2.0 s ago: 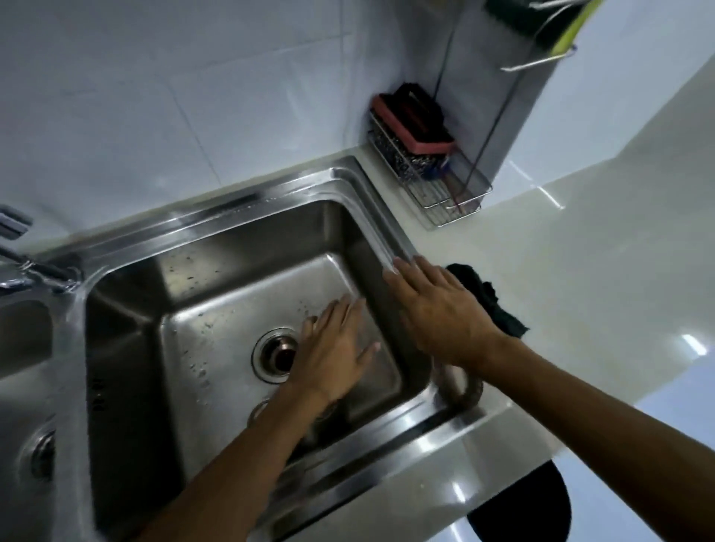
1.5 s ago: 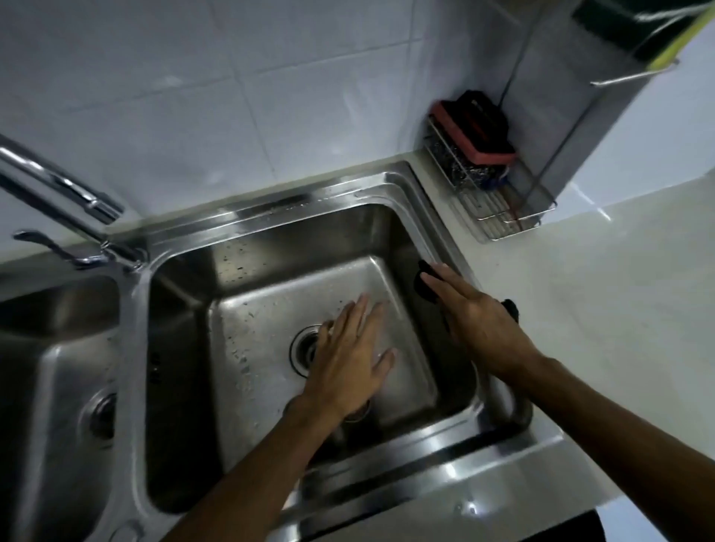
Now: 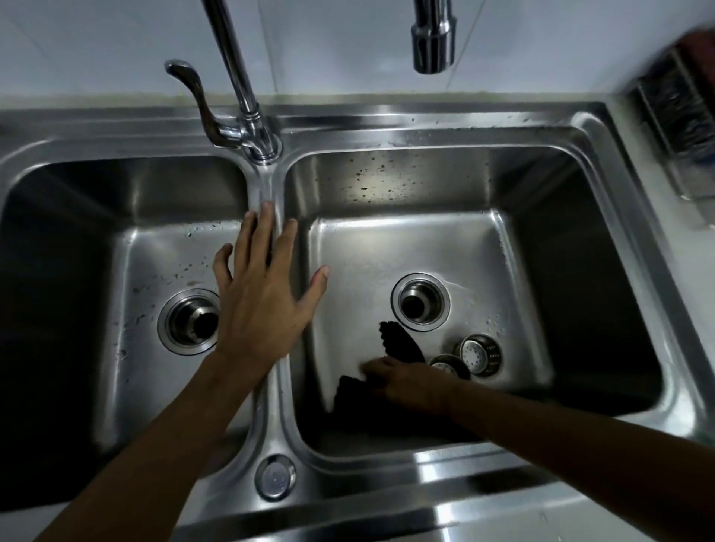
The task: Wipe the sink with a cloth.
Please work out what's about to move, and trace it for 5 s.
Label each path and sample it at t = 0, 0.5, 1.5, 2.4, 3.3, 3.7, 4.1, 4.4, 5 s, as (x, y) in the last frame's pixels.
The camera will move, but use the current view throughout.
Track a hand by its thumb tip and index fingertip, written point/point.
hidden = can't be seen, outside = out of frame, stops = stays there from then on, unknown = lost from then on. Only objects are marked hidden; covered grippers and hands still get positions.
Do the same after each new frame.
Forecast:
black cloth: (378, 378) (370, 363) (329, 279) (465, 158) (300, 200) (319, 394) (193, 436) (87, 410) (156, 246)
left hand: (321, 267)/(285, 221) (322, 270)/(288, 223) (322, 273)/(285, 226) (327, 278)/(287, 231) (316, 269)/(274, 226) (302, 374)/(249, 318) (141, 487)/(79, 397) (24, 365)/outside (20, 307)/outside
right hand: (381, 392)/(364, 384) (353, 372)/(340, 363) (312, 286)/(316, 263) (493, 141)/(507, 140) (302, 217)/(304, 206) (308, 384)/(321, 382) (176, 470)/(185, 449) (101, 413)/(106, 371) (154, 278)/(174, 241)

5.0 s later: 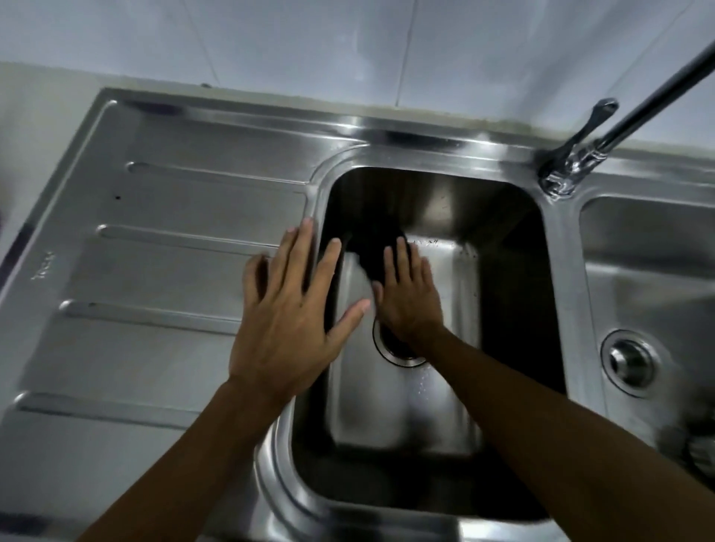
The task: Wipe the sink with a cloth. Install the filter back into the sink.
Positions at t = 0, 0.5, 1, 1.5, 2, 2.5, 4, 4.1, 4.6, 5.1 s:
black cloth: (382, 251) (355, 396) (452, 267) (367, 436) (327, 480) (662, 531) outside stops
metal sink strainer basket: outside outside outside outside outside outside outside outside (690, 372) (639, 367)
left hand: (358, 299)/(328, 241) (360, 297)/(329, 237) (358, 297)/(328, 240) (351, 308)/(321, 250) (348, 417)/(309, 347) outside/(673, 476) outside outside outside/(681, 353) (660, 393)/(632, 339)
right hand: (377, 282)/(395, 249) (399, 433)/(374, 394) (460, 299)/(468, 265) (352, 440)/(347, 423) outside/(358, 507) outside outside outside (709, 386)/(706, 346) (661, 398)/(653, 337)

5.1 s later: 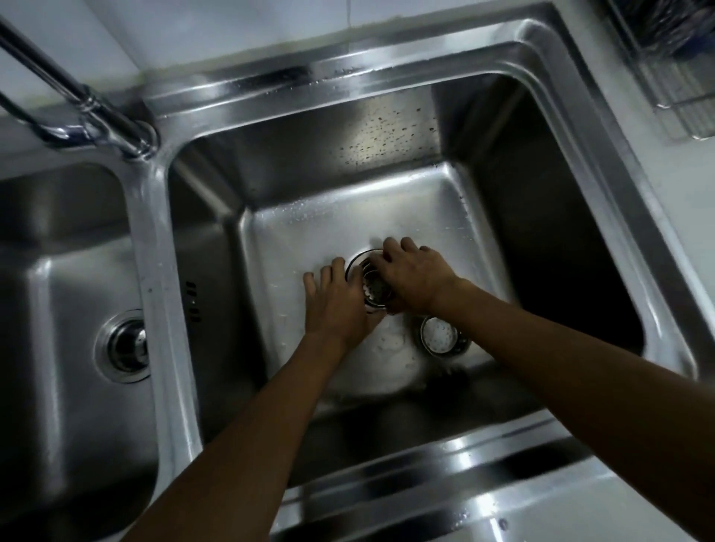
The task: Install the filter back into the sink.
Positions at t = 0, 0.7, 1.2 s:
metal sink strainer basket: (444, 334) (438, 334) (128, 348)
left hand: (387, 306)/(361, 262) (447, 351)/(424, 318) (147, 397)/(83, 310)
right hand: (387, 311)/(375, 253) (444, 356)/(444, 306) (122, 436)/(83, 309)

